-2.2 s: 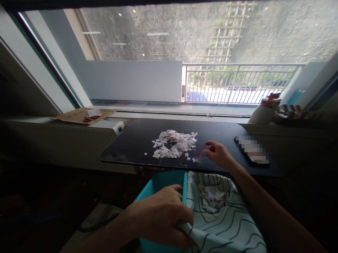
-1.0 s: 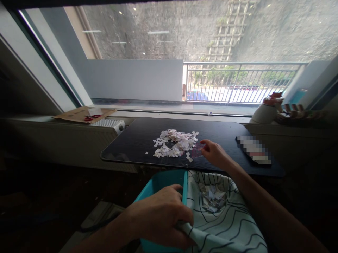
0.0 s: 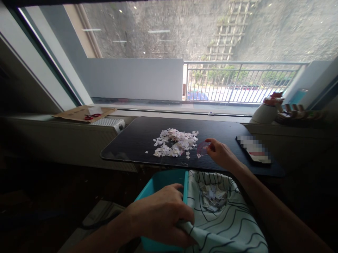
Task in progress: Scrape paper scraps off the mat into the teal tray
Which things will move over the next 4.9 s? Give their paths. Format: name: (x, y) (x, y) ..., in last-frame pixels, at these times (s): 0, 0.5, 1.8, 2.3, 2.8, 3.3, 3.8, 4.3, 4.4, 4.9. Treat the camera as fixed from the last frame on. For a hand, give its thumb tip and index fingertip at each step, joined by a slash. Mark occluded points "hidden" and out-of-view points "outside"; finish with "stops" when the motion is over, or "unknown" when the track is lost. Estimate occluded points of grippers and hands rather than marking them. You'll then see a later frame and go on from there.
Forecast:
translucent purple plastic scraper: (203, 148) (205, 151) (214, 149) (212, 147) (213, 147) (194, 154) (197, 151) (197, 150) (195, 150) (200, 152)
right hand: (207, 149)/(203, 143) (209, 150)/(206, 145) (202, 154)/(202, 157) (208, 150)/(207, 147) (216, 151)/(218, 148) (199, 151)/(197, 152) (203, 148)/(200, 148) (202, 147)/(199, 147) (201, 147)/(199, 147) (205, 150)/(201, 149)

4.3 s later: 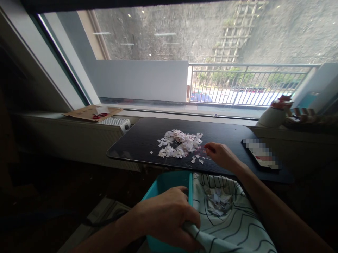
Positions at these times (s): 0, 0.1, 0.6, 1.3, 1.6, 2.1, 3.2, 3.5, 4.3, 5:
teal tray with striped cloth-lined section: (196, 209) (196, 208) (196, 208) (196, 209) (196, 208) (196, 209) (203, 208) (203, 209) (216, 209) (222, 210)
translucent purple plastic scraper: (201, 152) (200, 151) (204, 153) (200, 153) (201, 154) (203, 151) (209, 162) (212, 162) (205, 149) (204, 164)
left hand: outside/(192, 236) outside/(191, 236) outside/(191, 236) outside/(190, 236) (191, 250)/(193, 233) (190, 252)/(193, 234) (200, 227)/(194, 217) (201, 225)/(196, 216) outside/(207, 237) outside/(214, 241)
right hand: (206, 149)/(203, 149) (206, 149)/(203, 149) (210, 152)/(206, 151) (207, 152)/(203, 152) (208, 153)/(204, 153) (208, 149)/(205, 150) (217, 162)/(214, 163) (219, 163)/(215, 163) (210, 150)/(208, 151) (211, 165)/(209, 167)

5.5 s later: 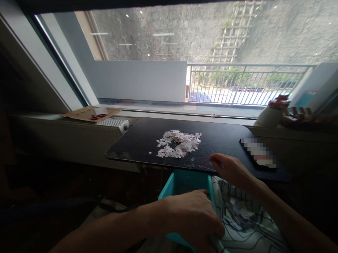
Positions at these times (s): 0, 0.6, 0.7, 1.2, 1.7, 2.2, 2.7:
translucent purple plastic scraper: (208, 163) (199, 156) (200, 164) (203, 166) (207, 164) (206, 162) (202, 164)
right hand: (214, 163)/(210, 162) (204, 155)/(202, 156) (205, 160)/(202, 161) (210, 165)/(207, 166) (213, 163)/(211, 165) (210, 162)/(207, 163) (209, 162)/(205, 162)

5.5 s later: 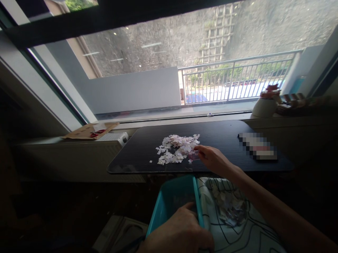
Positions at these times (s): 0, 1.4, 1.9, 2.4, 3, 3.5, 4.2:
teal tray with striped cloth-lined section: (204, 214) (204, 215) (203, 216) (200, 211) (212, 209) (227, 210) (197, 211)
translucent purple plastic scraper: (193, 154) (196, 152) (194, 152) (197, 153) (204, 155) (205, 168) (206, 161)
left hand: outside outside outside (205, 247)/(201, 232) outside/(215, 239) outside/(226, 246) (199, 251)/(196, 235)
right hand: (200, 154)/(193, 151) (202, 153)/(197, 148) (201, 152)/(195, 148) (203, 150)/(198, 150) (209, 154)/(206, 154) (210, 167)/(206, 167) (212, 158)/(208, 161)

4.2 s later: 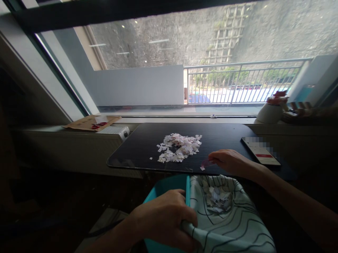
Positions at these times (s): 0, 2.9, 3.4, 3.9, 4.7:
teal tray with striped cloth-lined section: (195, 212) hidden hidden (216, 210) (214, 211)
translucent purple plastic scraper: (207, 162) (203, 155) (202, 157) (204, 158) (204, 160)
right hand: (214, 160)/(210, 163) (212, 153)/(207, 154) (208, 156)/(203, 155) (212, 159)/(205, 158) (212, 160)/(207, 160)

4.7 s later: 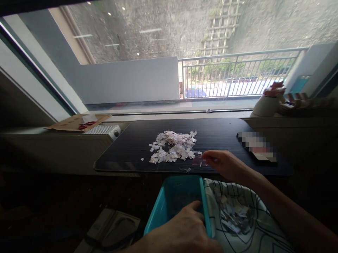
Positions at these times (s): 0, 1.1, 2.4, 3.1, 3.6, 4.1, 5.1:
teal tray with striped cloth-lined section: (209, 214) (217, 214) (200, 212) (208, 214) (209, 213) (207, 215) (201, 214)
translucent purple plastic scraper: (198, 160) (200, 168) (215, 168) (203, 161) (202, 168) (208, 155) (209, 170)
left hand: outside outside outside/(200, 236) outside/(205, 247) outside/(205, 248) outside/(209, 243) outside/(203, 240)
right hand: (206, 160)/(201, 159) (208, 167)/(203, 167) (220, 166)/(216, 167) (210, 159)/(205, 159) (207, 167)/(204, 167) (215, 154)/(210, 154) (215, 166)/(211, 169)

